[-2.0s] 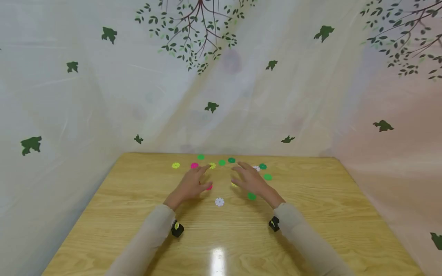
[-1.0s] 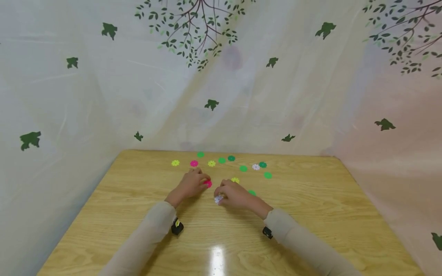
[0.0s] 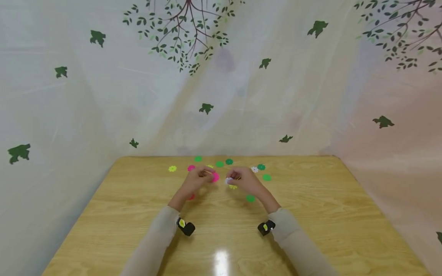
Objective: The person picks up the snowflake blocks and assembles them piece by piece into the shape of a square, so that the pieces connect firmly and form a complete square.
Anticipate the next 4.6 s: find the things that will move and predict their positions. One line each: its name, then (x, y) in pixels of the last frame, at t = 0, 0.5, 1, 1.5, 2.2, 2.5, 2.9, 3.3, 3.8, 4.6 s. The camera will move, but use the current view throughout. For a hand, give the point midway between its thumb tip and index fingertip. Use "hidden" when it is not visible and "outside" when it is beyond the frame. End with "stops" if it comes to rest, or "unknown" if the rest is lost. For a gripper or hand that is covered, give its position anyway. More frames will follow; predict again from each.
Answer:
pink snowflake block: (215, 178) (222, 170) (222, 171) (224, 171) (223, 170) (220, 171) stops
white snowflake block: (229, 181) (230, 169) (229, 168) (229, 168) (228, 168) stops
yellow snowflake block: (233, 186) (233, 186) (233, 186) (233, 186) (233, 186) (233, 186) (233, 186) (232, 184) (232, 169) (230, 168)
left hand: (215, 174) (221, 168) (222, 168) (223, 168) (224, 167) (224, 168) stops
right hand: (228, 181) (231, 168) (230, 167) (230, 168) (229, 168) (229, 169) (233, 180) (232, 184) (234, 167) (232, 164)

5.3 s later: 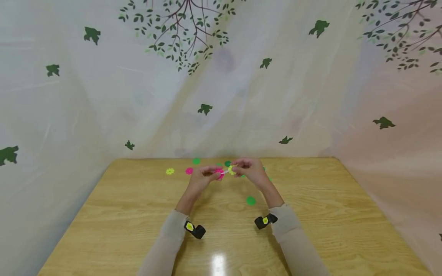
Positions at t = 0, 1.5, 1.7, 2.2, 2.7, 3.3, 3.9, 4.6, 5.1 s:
pink snowflake block: (220, 174) (213, 175) (212, 175) (206, 172) stops
yellow snowflake block: (231, 170) (227, 172) (225, 172) (219, 169) (217, 168) (218, 169) stops
green snowflake block: (251, 201) (251, 201) (251, 201) (251, 201) (251, 201) (243, 196) (227, 164) stops
right hand: (232, 167) (228, 168) (228, 168) (236, 164) (250, 195) (245, 193) (230, 163) stops

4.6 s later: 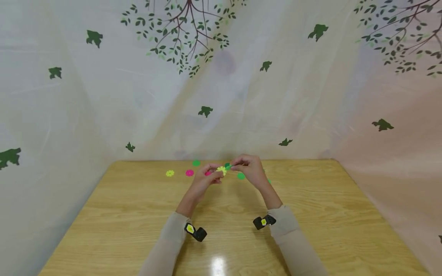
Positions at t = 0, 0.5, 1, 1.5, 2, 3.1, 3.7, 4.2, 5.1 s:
pink snowflake block: (208, 173) (207, 173) (208, 173) (209, 173) (209, 175) (208, 188) stops
green snowflake block: (241, 176) (241, 176) (241, 176) (241, 176) (241, 176) (241, 176) (239, 177) (230, 163) (226, 165)
right hand: (231, 166) (232, 167) (231, 166) (231, 166) (229, 167) (240, 171) (240, 177) (232, 160) (227, 160)

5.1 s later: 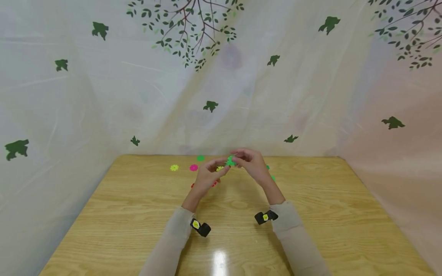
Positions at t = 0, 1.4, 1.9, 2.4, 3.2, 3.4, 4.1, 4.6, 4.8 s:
pink snowflake block: (215, 182) (216, 185) (217, 191) stops
green snowflake block: (274, 178) (274, 178) (274, 178) (274, 178) (270, 179) (264, 179) (231, 164) stops
left hand: (230, 164) (230, 163) (230, 164) (226, 163) (225, 162) (225, 163) (222, 159) stops
right hand: (232, 156) (233, 157) (236, 158) (255, 163) (272, 181) (266, 178) (234, 165) stops

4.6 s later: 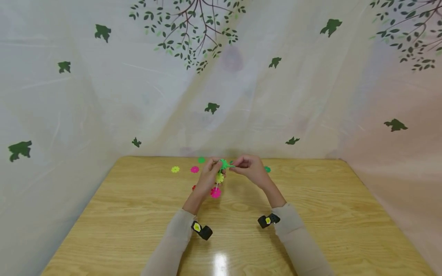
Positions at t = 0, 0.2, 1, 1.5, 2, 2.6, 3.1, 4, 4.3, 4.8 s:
pink snowflake block: (215, 193) (216, 193) (219, 194) (219, 195) (221, 195) (222, 196) (222, 197) (221, 197) (221, 198) (222, 200)
white snowflake block: (218, 186) (218, 185) (219, 188) (219, 188) (221, 188) (221, 189) (223, 190) (221, 190) (221, 191) (223, 193)
yellow snowflake block: (220, 178) (220, 178) (222, 179) (222, 179) (221, 179) (222, 179) (225, 181) (223, 181) (222, 182) (225, 186)
left hand: (224, 162) (223, 162) (223, 162) (222, 163) (222, 164) (223, 164) (231, 164) (230, 165) (230, 167) (233, 170)
right hand: (233, 168) (234, 167) (231, 167) (231, 167) (232, 168) (232, 168) (234, 168) (235, 166) (258, 160) (267, 171)

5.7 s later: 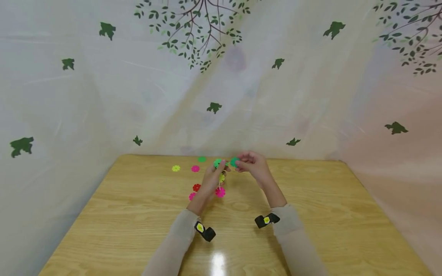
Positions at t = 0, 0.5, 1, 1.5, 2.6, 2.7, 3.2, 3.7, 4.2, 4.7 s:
pink snowflake block: (220, 192) (221, 192) (225, 194) (224, 195) (237, 211) (237, 212) (236, 212) (235, 212) stops
white snowflake block: (220, 186) (221, 186) (224, 187) (224, 189) (234, 206) (233, 206) (233, 207) (232, 206) stops
yellow snowflake block: (222, 178) (223, 178) (225, 180) (224, 181) (230, 199) (230, 199) (229, 199) stops
green snowflake block: (218, 163) (219, 164) (220, 165) (220, 166) hidden hidden (225, 183) stops
dark green snowflake block: (235, 163) (234, 161) (234, 162) (233, 164) (236, 180) stops
white snowflake block: hidden hidden hidden hidden hidden hidden (259, 171) (253, 173) (242, 175) (241, 176)
left hand: (227, 161) (228, 161) (229, 163) (229, 165) (236, 180) stops
right hand: (237, 160) (237, 159) (237, 159) (236, 163) (243, 171) (248, 169) (260, 172) (253, 172) (243, 174) (242, 176)

